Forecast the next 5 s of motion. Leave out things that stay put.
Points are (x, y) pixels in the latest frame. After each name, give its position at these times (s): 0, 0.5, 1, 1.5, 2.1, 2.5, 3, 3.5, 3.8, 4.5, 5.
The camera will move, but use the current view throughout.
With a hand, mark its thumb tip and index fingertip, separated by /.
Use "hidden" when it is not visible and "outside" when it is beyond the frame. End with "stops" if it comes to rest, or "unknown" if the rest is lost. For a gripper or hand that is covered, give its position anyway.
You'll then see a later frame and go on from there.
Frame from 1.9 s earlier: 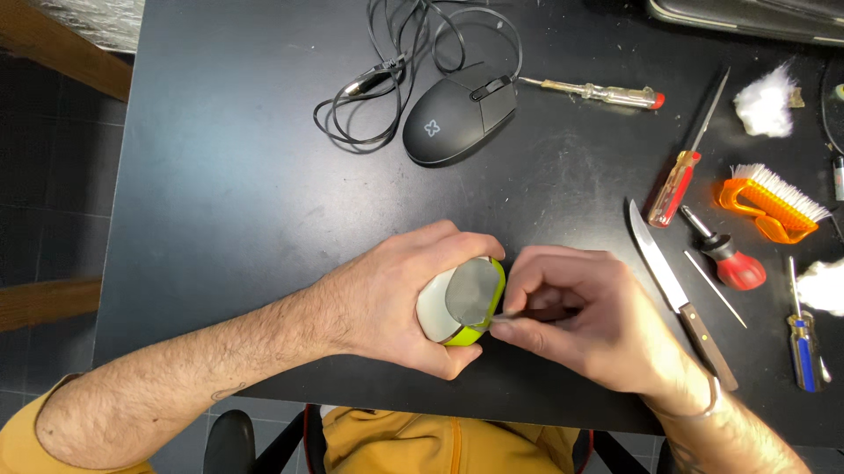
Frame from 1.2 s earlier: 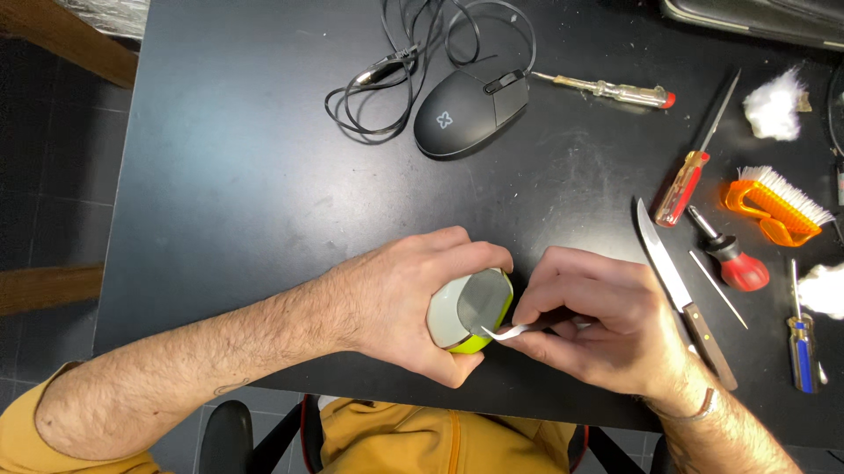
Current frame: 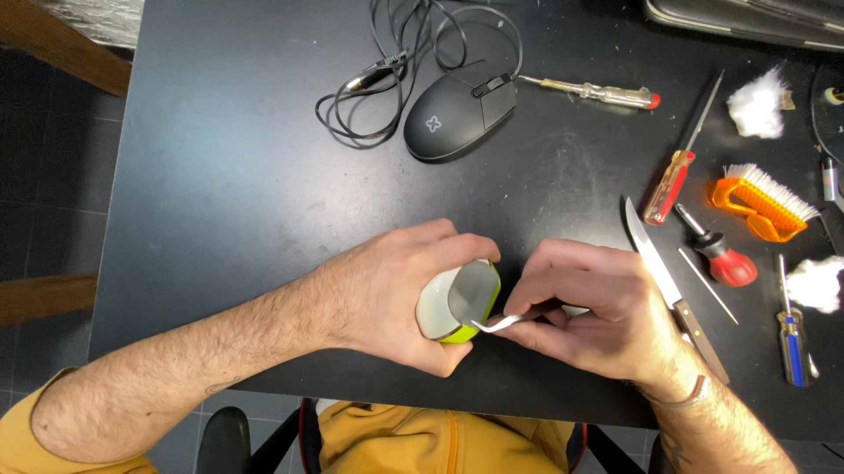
white, gray and lime green mouse: (460, 300) (459, 313) (457, 305) (457, 281) stops
curved metal tweezers: (525, 315) (520, 327) (500, 346) (550, 297) (541, 305) (535, 305) (533, 306) (538, 306) (536, 304) (532, 303) (527, 299)
left hand: (463, 347)/(492, 269) (455, 366)/(488, 286) (470, 372)/(491, 275) (471, 337)/(489, 247) (469, 335)/(491, 251) (470, 341)/(490, 253) (467, 339)/(489, 251) (468, 339)/(490, 251) (467, 339)/(488, 252) (469, 338)/(485, 243) (474, 333)/(484, 242)
right hand: (496, 319)/(506, 320) (490, 336)/(492, 329) (464, 372)/(481, 354) (511, 306)/(538, 301) (501, 313)/(531, 313) (494, 315)/(520, 314) (489, 316)/(517, 315) (495, 316)/(523, 316) (490, 316)/(516, 313) (489, 314)/(511, 305) (485, 309)/(507, 306)

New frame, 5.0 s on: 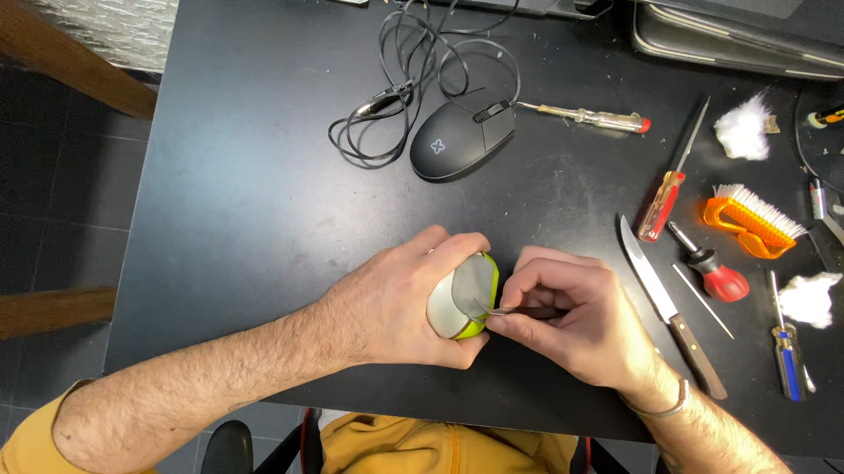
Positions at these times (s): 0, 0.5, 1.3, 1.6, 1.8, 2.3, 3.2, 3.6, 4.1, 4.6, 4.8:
white, gray and lime green mouse: (464, 295) (464, 291) (461, 283) (461, 283) (460, 279) stops
curved metal tweezers: (527, 312) (526, 307) (521, 304) (524, 304) (518, 301) (515, 298) (531, 303) (525, 303) (521, 301) (503, 283) (502, 282)
left hand: (477, 345)/(486, 258) (483, 340)/(481, 259) (486, 329)/(475, 241) (484, 330)/(475, 243) (486, 328)/(473, 237) (488, 327)/(474, 241) (482, 333)/(477, 243) (483, 321)/(476, 236) (484, 319)/(469, 234) stops
right hand: (487, 322)/(508, 319) (489, 317)/(510, 314) (489, 311)/(505, 306) (487, 310)/(507, 307) (489, 309)/(504, 306) (489, 304)/(509, 305) (494, 306)/(518, 309) (490, 306)/(513, 308) (487, 304)/(506, 304) (492, 293)/(503, 294) (495, 290)/(504, 294)

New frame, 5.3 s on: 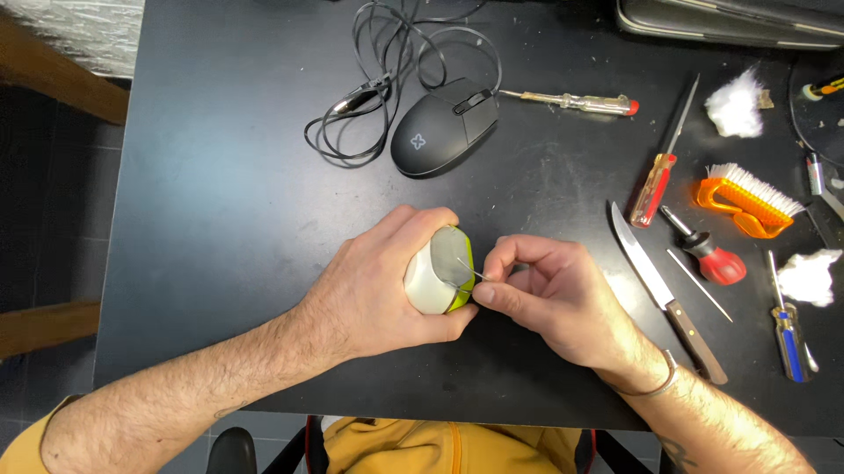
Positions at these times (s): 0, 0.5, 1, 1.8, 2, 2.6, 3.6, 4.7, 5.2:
curved metal tweezers: (488, 279) (532, 295) (518, 291) (510, 282) (511, 282) (513, 288) (517, 292) (510, 296) (540, 291)
right hand: (479, 289)/(491, 289) (499, 302)/(522, 304) (481, 295)/(504, 299) (484, 290)/(499, 286) (487, 290)/(499, 286) (486, 297)/(503, 298) (477, 297)/(496, 300) (473, 294)/(494, 300) (502, 289)/(523, 292)

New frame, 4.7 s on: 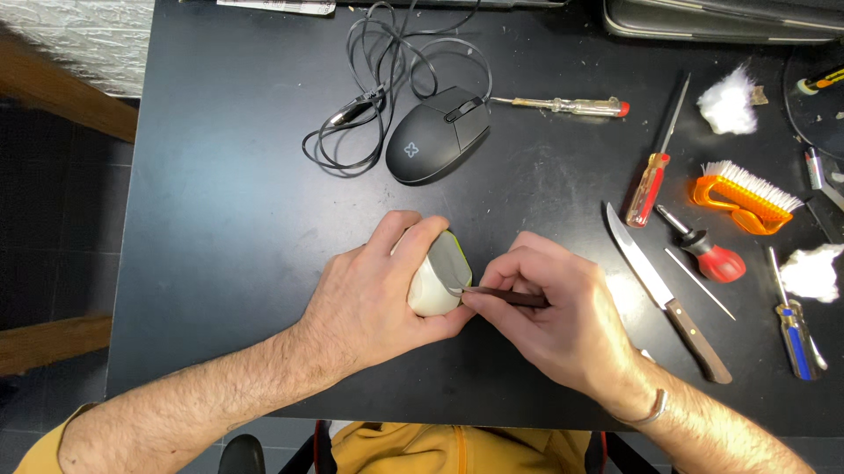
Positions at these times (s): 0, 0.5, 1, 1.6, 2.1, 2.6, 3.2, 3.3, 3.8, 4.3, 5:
curved metal tweezers: (506, 296) (534, 291) (525, 290) (520, 293) (506, 306) (469, 326) (456, 338) (457, 339) (447, 341) (447, 340) (489, 326)
left hand: (468, 311)/(440, 228) (471, 320)/(440, 232) (451, 307)/(452, 224) (456, 297)/(451, 226) (433, 261)/(452, 222) (419, 263)/(460, 233) (414, 266)/(467, 247) (411, 270)/(469, 249) (421, 273)/(469, 249) (410, 272)/(467, 252) (428, 321)/(472, 236)
right hand: (470, 295)/(490, 301) (496, 289)/(517, 292) (489, 293)/(514, 295) (481, 296)/(509, 301) (471, 311)/(487, 291) (456, 321)/(445, 286) (450, 334)/(441, 292) (449, 335)/(441, 295) (447, 336)/(438, 300) (447, 334)/(436, 301) (473, 323)/(465, 288)

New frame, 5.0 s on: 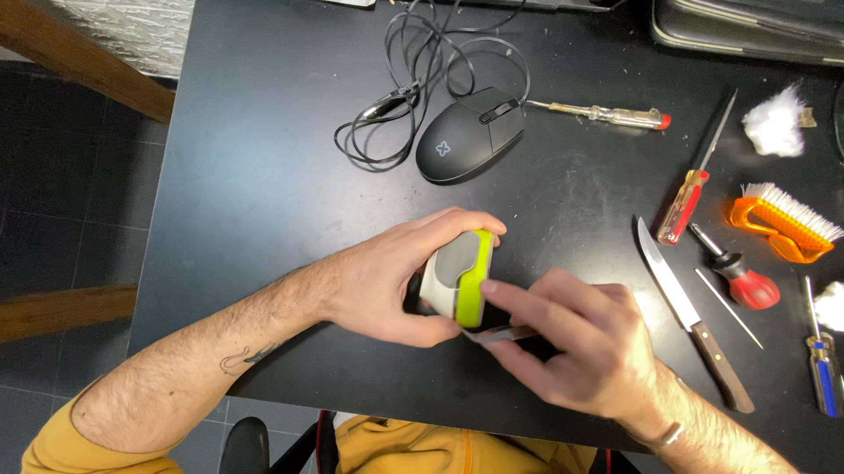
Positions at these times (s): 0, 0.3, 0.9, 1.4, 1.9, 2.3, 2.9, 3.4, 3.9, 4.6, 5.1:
curved metal tweezers: (512, 332) (542, 313) (540, 305) (540, 304) (518, 292) (527, 305) (542, 307) (543, 311) (543, 314) (529, 308) (545, 313)
left hand: (451, 321)/(503, 238) (463, 325)/(494, 230) (461, 321)/(485, 242) (465, 321)/(481, 239) (468, 318)/(485, 240) (464, 307)/(485, 247) (458, 311)/(485, 247) (470, 318)/(491, 249) (475, 323)/(490, 255) (462, 303)/(486, 255) (471, 321)/(484, 256)
right hand: (495, 327)/(490, 290) (508, 313)/(518, 289) (505, 304)/(526, 307) (498, 305)/(524, 310) (502, 299)/(517, 305) (491, 308)/(513, 314) (500, 309)/(531, 316) (502, 313)/(532, 318) (496, 314)/(526, 321) (492, 310)/(515, 318) (498, 316)/(528, 321)

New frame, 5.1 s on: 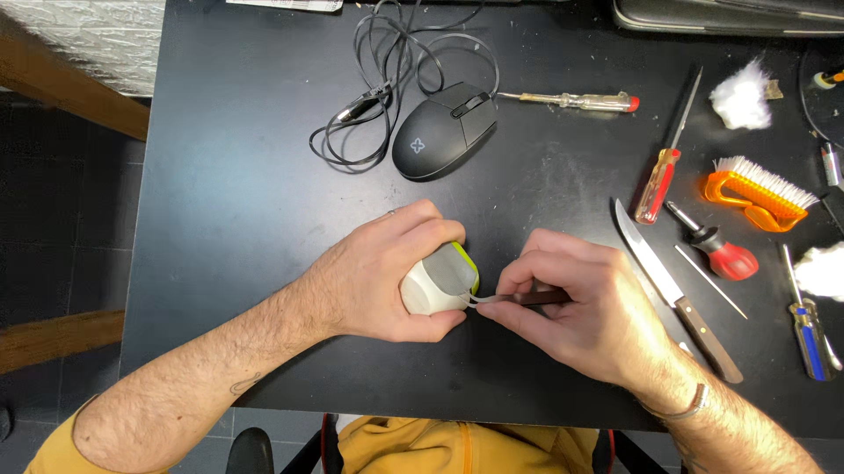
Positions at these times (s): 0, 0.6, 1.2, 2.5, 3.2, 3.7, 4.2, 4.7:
curved metal tweezers: (524, 299) (497, 283) (520, 297) (507, 299) (507, 295) stops
left hand: (454, 313)/(461, 248) (452, 315)/(464, 251) (452, 313)/(468, 254) (453, 301)/(447, 240) stops
right hand: (479, 306)/(508, 309) (483, 287)/(499, 294) (478, 310)/(507, 310) (466, 305)/(494, 299) (466, 302)/(494, 302) (471, 298)/(494, 296) (464, 305)/(493, 295) (462, 303)/(491, 292)

